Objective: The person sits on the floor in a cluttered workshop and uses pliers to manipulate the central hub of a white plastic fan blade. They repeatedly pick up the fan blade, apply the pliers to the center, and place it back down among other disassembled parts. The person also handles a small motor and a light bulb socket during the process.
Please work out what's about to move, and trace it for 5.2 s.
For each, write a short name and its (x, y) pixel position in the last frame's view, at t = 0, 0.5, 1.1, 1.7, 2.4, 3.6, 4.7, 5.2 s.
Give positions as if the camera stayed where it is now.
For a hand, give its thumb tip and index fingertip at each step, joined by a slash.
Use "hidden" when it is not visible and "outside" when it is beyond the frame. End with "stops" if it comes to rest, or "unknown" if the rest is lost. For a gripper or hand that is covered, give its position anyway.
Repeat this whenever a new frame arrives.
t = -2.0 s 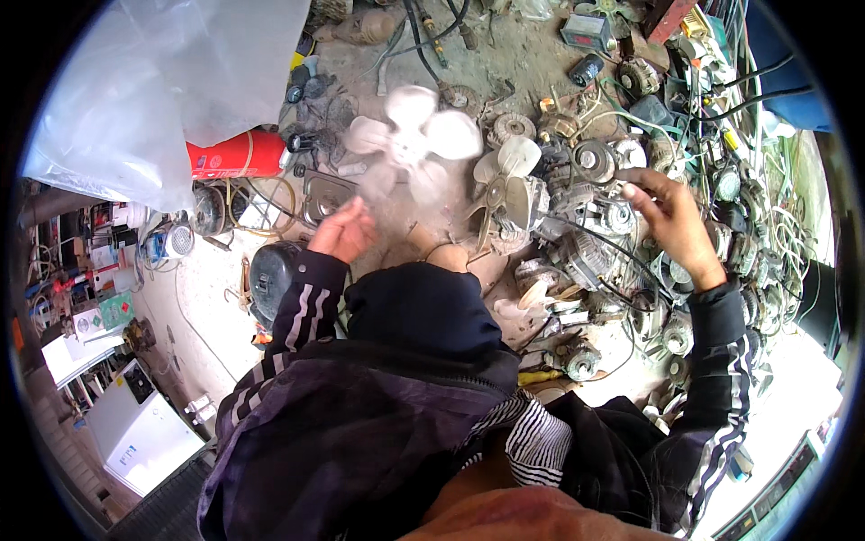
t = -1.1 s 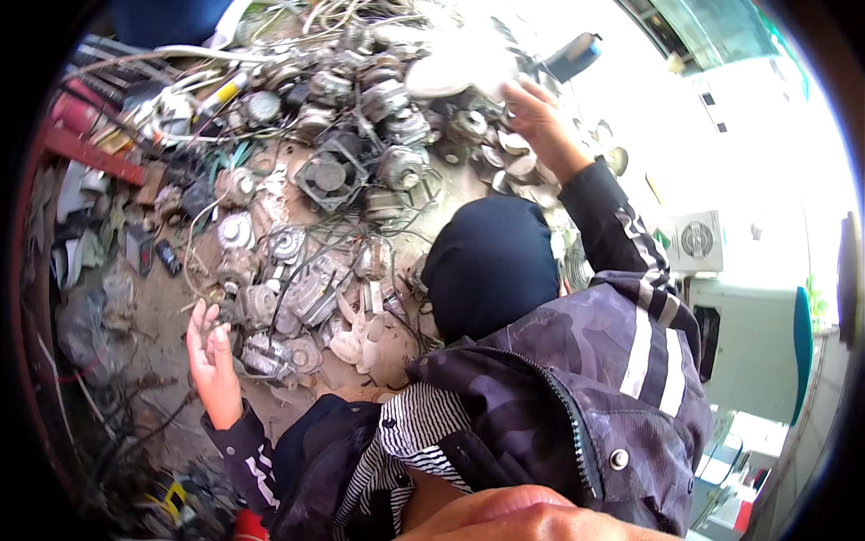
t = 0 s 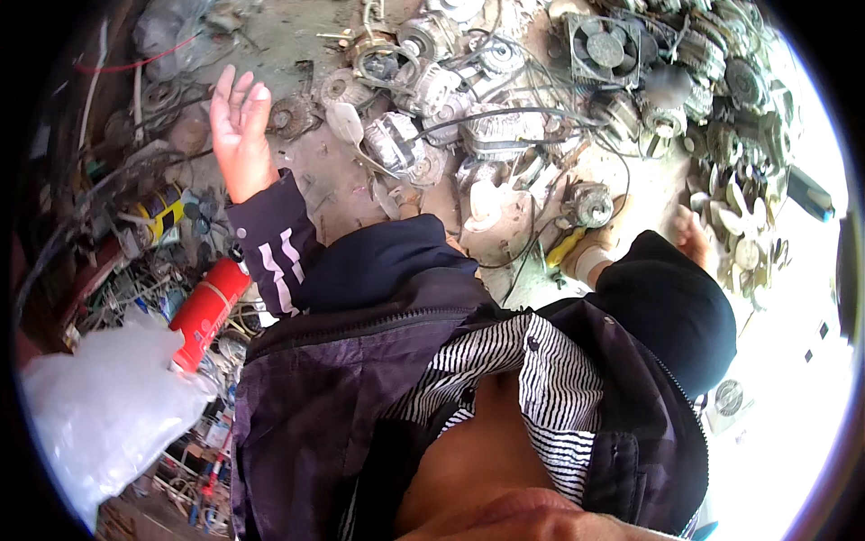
small metal motor with attached fan blade: (388, 142) (388, 142) (388, 142) (388, 142) (388, 142) (384, 138) (669, 57) (655, 48)
red-handled pliers: hidden hidden hidden (647, 310) hidden (735, 217) hidden hidden
left hand: (254, 89)/(232, 71) outside outside (537, 56)/(531, 10) outside (342, 130)/(333, 112) outside outside
right hand: (690, 220)/(680, 209) (615, 229)/(609, 225) (614, 271)/(612, 268) (612, 317)/(616, 316) (644, 282)/(654, 275) (713, 220)/(715, 226) unknown

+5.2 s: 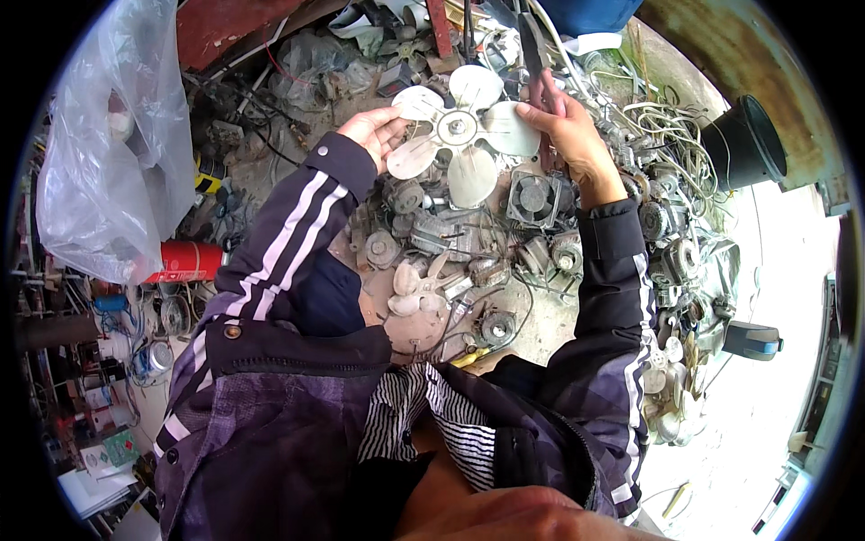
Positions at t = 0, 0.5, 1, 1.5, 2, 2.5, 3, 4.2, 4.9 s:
small metal motor with attached fan blade: (457, 131) (437, 118) (418, 92) (402, 95) (387, 83) (384, 85) (410, 95) (411, 110) (383, 95)
red-handled pliers: (539, 78) (537, 86) (528, 87) (527, 77) (490, 135) (465, 137) (464, 125) (465, 145) (528, 160)
left hand: (400, 108)/(405, 108) (379, 84)/(397, 90) (448, 138)/(410, 104) (398, 100)/(409, 111) (362, 78)/(397, 98) (359, 81)/(397, 100) (407, 108)/(406, 108) (403, 111)/(406, 120) (369, 95)/(374, 99)
right hand: (520, 104)/(524, 95) (509, 106)/(511, 96) (501, 80)/(516, 70) (533, 61)/(499, 68) (488, 170)/(469, 146) (463, 171)/(461, 168) (456, 159)/(458, 140) (458, 167)/(456, 176) (524, 189)/(525, 177)

